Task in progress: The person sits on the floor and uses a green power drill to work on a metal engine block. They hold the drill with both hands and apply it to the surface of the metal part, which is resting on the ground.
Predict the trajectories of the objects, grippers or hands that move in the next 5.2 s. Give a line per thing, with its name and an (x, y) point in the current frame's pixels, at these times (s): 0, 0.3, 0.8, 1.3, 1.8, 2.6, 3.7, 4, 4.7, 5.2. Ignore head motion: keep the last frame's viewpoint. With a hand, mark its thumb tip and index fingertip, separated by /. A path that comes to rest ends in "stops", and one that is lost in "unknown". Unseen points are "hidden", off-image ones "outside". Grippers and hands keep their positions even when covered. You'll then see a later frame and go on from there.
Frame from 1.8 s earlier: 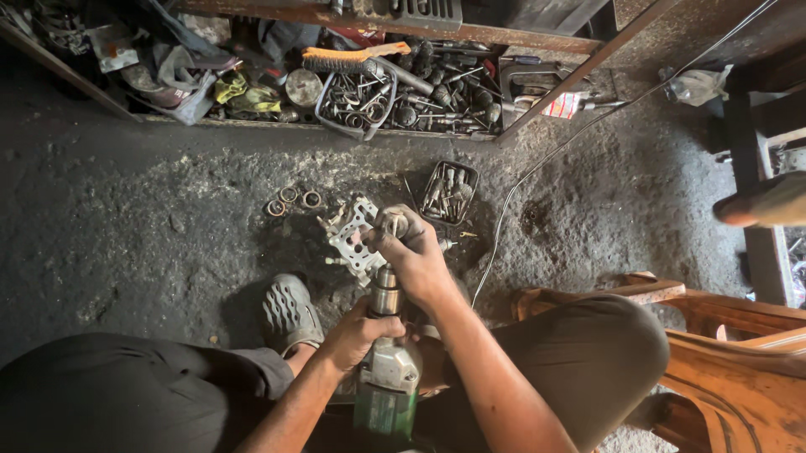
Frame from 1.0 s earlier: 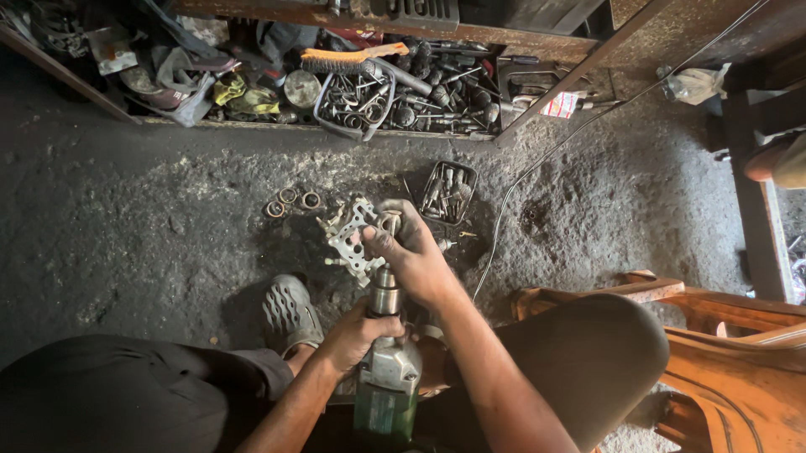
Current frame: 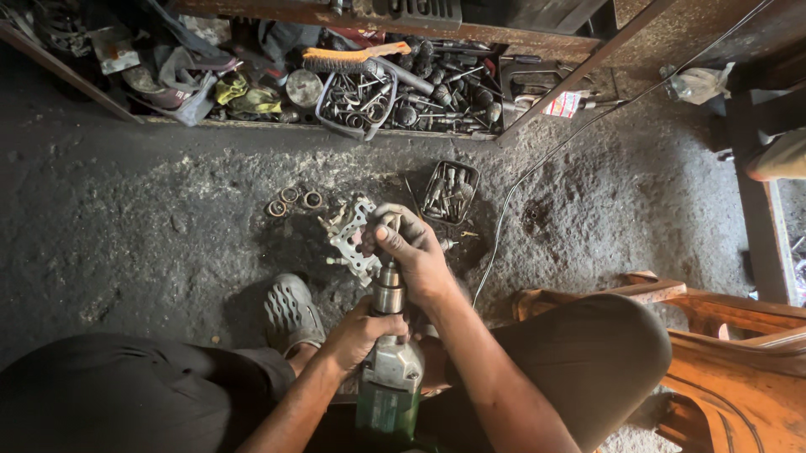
right hand: (378, 229)/(375, 217) (382, 232)/(381, 222) (387, 235)/(385, 219) (387, 239)/(385, 214) (388, 237)/(387, 213) (382, 232)/(381, 216) (374, 227)/(381, 228) (375, 227)/(382, 229) (382, 226)/(388, 232) (414, 205)/(389, 221)

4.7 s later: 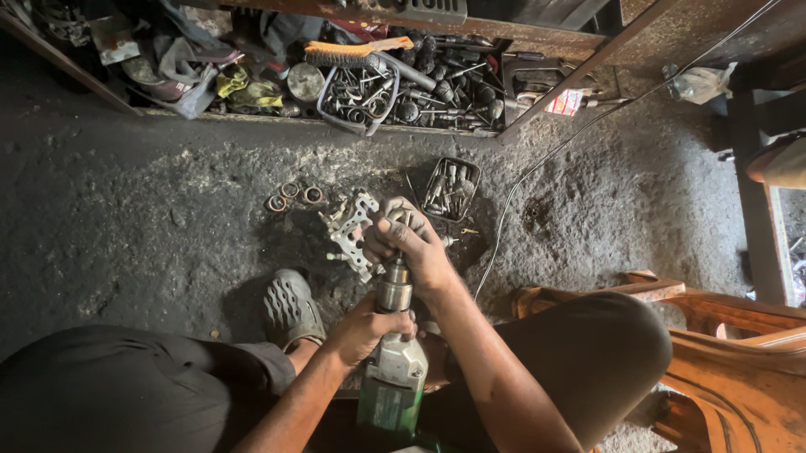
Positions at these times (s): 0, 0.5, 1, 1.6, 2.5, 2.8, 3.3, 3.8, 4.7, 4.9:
small gray piece of sandpaper: (395, 218) (396, 207) (411, 203) (412, 203) (413, 211) (412, 211) (411, 211) (409, 211) (392, 213) (394, 211)
right hand: (383, 222)/(389, 228) (415, 201)/(390, 217) (418, 203)/(402, 190) (426, 204)/(415, 195) (422, 218)/(418, 216) (422, 214)/(416, 203) (420, 211)/(414, 201) (413, 211)/(410, 208) (375, 216)/(377, 209) (379, 215)/(377, 205)

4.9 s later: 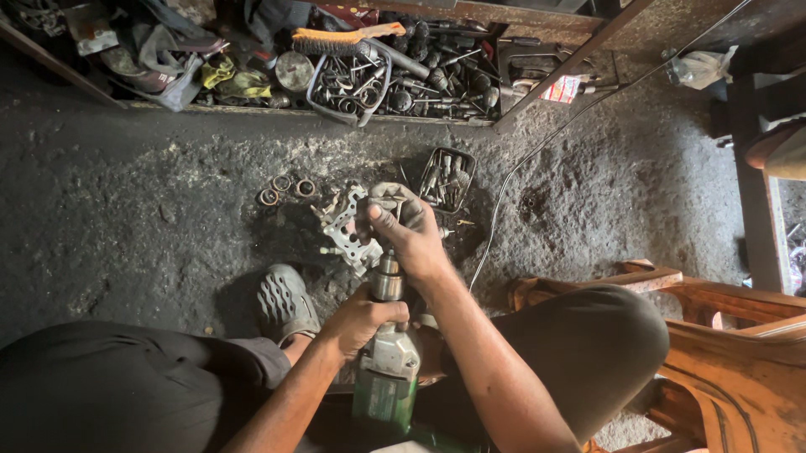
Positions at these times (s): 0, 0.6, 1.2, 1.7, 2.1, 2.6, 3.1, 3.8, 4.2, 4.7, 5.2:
small gray piece of sandpaper: (387, 204) (389, 203) (389, 207) (397, 203) (398, 203) (406, 203) (408, 206) (406, 204) (404, 199) (402, 205) (386, 207)
right hand: (371, 208)/(370, 198) (378, 207)/(376, 204) (376, 207)/(366, 199) (387, 202)/(377, 200) (387, 204)/(383, 202) (390, 207)/(387, 199) (389, 209)/(386, 201) (388, 212)/(386, 209) (389, 213)/(394, 197) (386, 213)/(396, 203) (367, 216)/(365, 213)

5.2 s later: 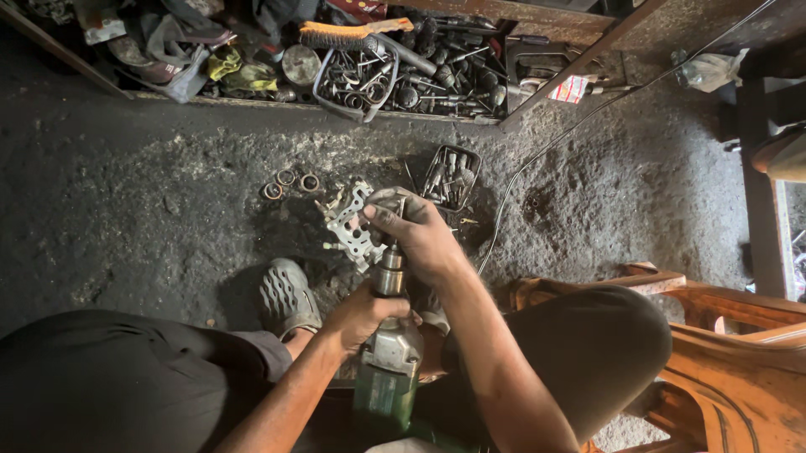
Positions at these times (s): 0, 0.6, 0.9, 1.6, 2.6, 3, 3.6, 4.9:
small gray piece of sandpaper: (390, 204) (395, 199) (397, 200) (400, 199) (397, 199) (419, 195) stops
right hand: (371, 212)/(369, 209) (388, 200)/(386, 189) (392, 198)/(387, 188) (395, 199)/(400, 183) (411, 198)/(395, 196) (425, 204)/(408, 197) (429, 204)/(422, 192) (428, 203)/(427, 198)

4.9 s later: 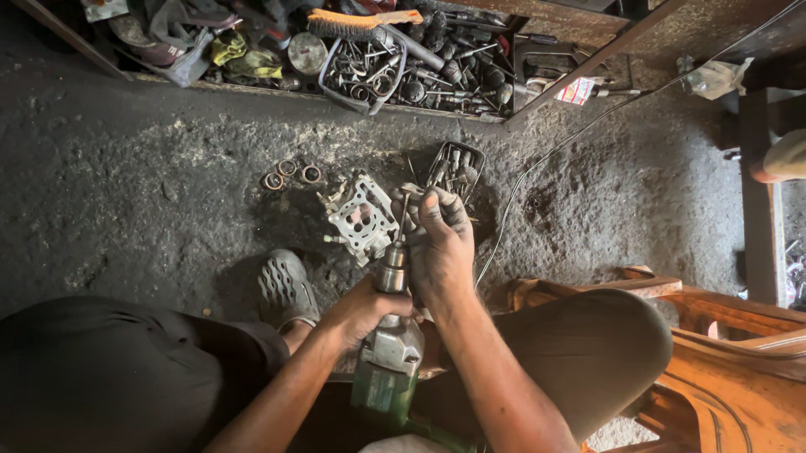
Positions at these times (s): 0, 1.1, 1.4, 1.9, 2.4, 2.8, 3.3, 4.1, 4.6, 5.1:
small gray piece of sandpaper: (418, 195) (418, 192) (422, 190) (396, 197) (394, 194) (396, 195) (397, 199) (407, 195) (408, 194) (402, 197)
right hand: (432, 199)/(431, 194) (425, 196)/(426, 188) (425, 193)/(416, 195) (384, 209)/(390, 189) (393, 202)/(392, 177) (396, 200)/(394, 172) (398, 203)/(387, 182) (400, 200)/(411, 178) (407, 199)/(413, 177) (398, 198)/(388, 190)

